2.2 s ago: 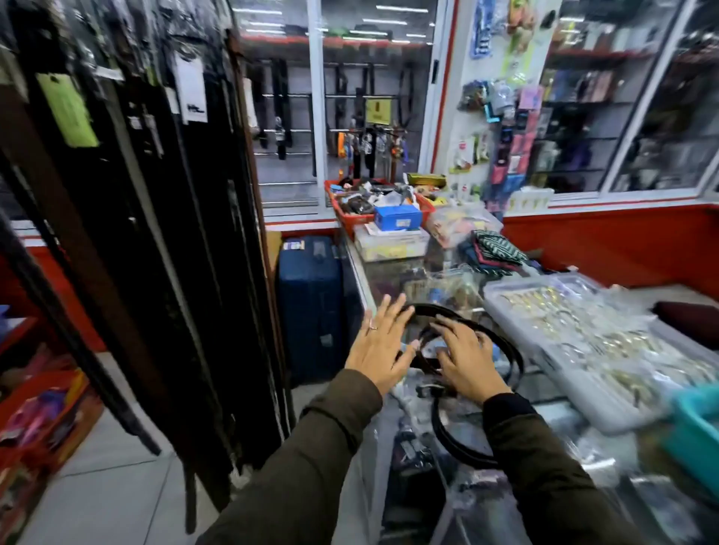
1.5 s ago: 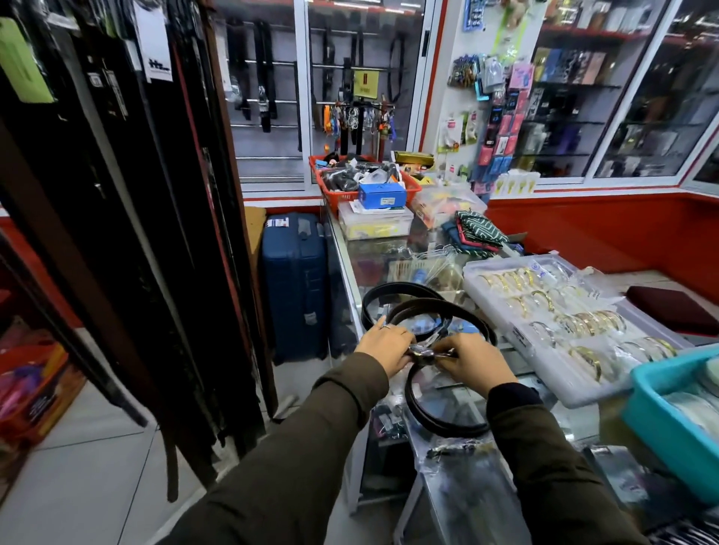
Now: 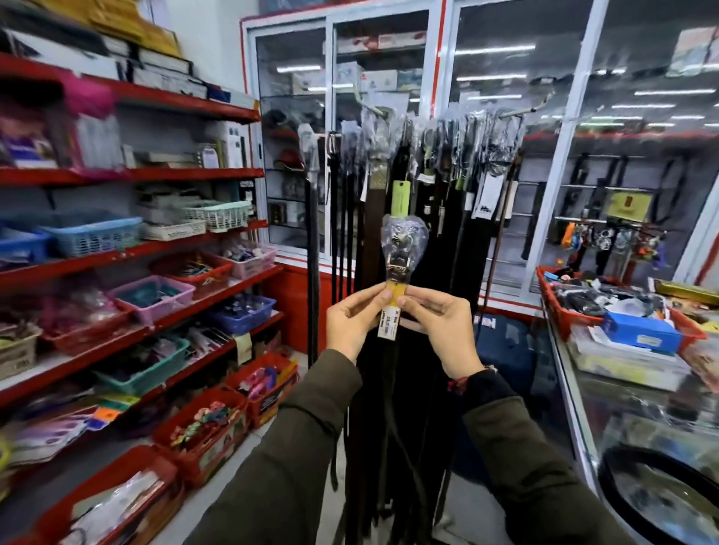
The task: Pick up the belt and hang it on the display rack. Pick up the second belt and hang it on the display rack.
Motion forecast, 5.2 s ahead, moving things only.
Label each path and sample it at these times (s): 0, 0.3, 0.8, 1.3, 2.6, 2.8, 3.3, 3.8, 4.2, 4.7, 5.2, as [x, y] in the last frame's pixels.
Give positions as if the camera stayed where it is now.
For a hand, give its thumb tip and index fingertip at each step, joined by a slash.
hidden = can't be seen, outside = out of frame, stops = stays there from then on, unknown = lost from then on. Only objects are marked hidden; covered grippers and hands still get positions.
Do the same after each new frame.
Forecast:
dark brown belt with yellow barcode tag: [390, 388] [361, 319] [350, 280] [356, 286] hidden hidden [375, 328] [375, 328] [375, 328] hidden hidden
dark belt with yellow and white tag: outside outside outside outside outside outside outside [537, 524] [429, 452] [363, 339] [349, 287]
left hand: [389, 294]/[389, 286] [367, 212]/[366, 205] [349, 146]/[349, 147] [357, 171]/[356, 161] outside outside outside [510, 445]/[506, 440] [426, 332]/[423, 322] [356, 199]/[357, 193] [350, 136]/[350, 136]
right hand: [400, 297]/[398, 287] [378, 216]/[380, 206] [366, 147]/[367, 146] [392, 173]/[394, 161] outside outside outside [517, 475]/[528, 466] [440, 365]/[442, 344] [368, 204]/[375, 187] [364, 138]/[370, 136]

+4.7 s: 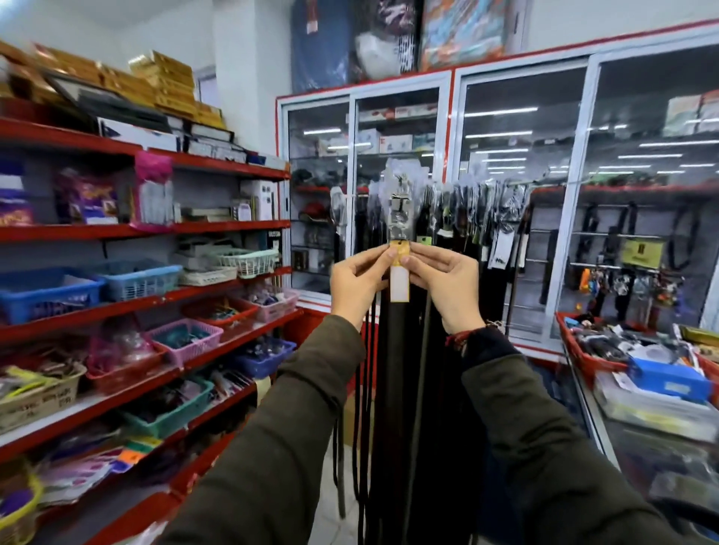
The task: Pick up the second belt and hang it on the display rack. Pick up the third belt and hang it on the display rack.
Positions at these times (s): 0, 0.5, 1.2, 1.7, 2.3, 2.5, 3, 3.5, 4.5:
dark belt with yellow and white tag: [395, 376] [381, 330] [390, 359] stops
black belt with orange tag: [685, 519] [685, 519] [685, 519] [685, 519] [685, 519] outside [682, 539] [582, 500] [534, 377]
left hand: [391, 255]/[391, 250] [385, 205]/[384, 204] [413, 303]/[414, 269] [550, 462]/[547, 417] outside outside outside/[640, 534] [568, 454]/[549, 445] [535, 289]/[528, 266]
right hand: [402, 259]/[407, 246] [396, 207]/[400, 205] [446, 296]/[454, 266] [582, 470]/[595, 432] outside outside outside [592, 468]/[589, 462] [557, 282]/[557, 269]

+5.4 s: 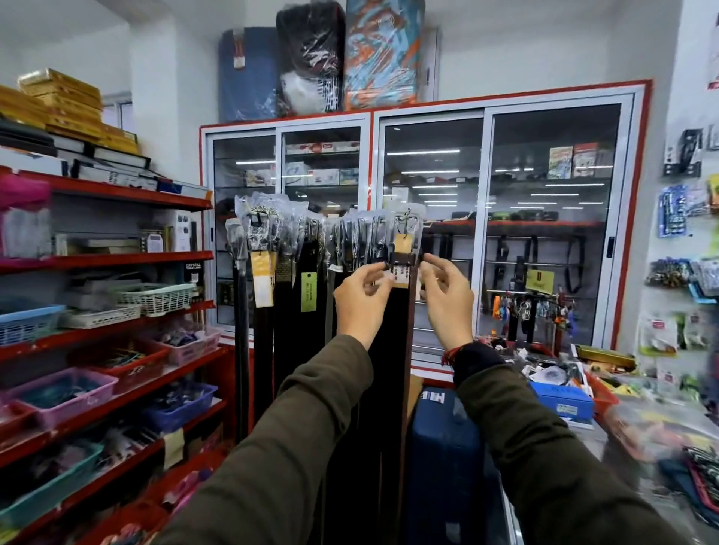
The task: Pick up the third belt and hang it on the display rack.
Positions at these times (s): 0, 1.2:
black belt with orange tag: [395, 376] [373, 346]
left hand: [390, 274]/[383, 263] [290, 272]/[284, 230]
right hand: [426, 267]/[425, 257] [318, 278]/[324, 240]

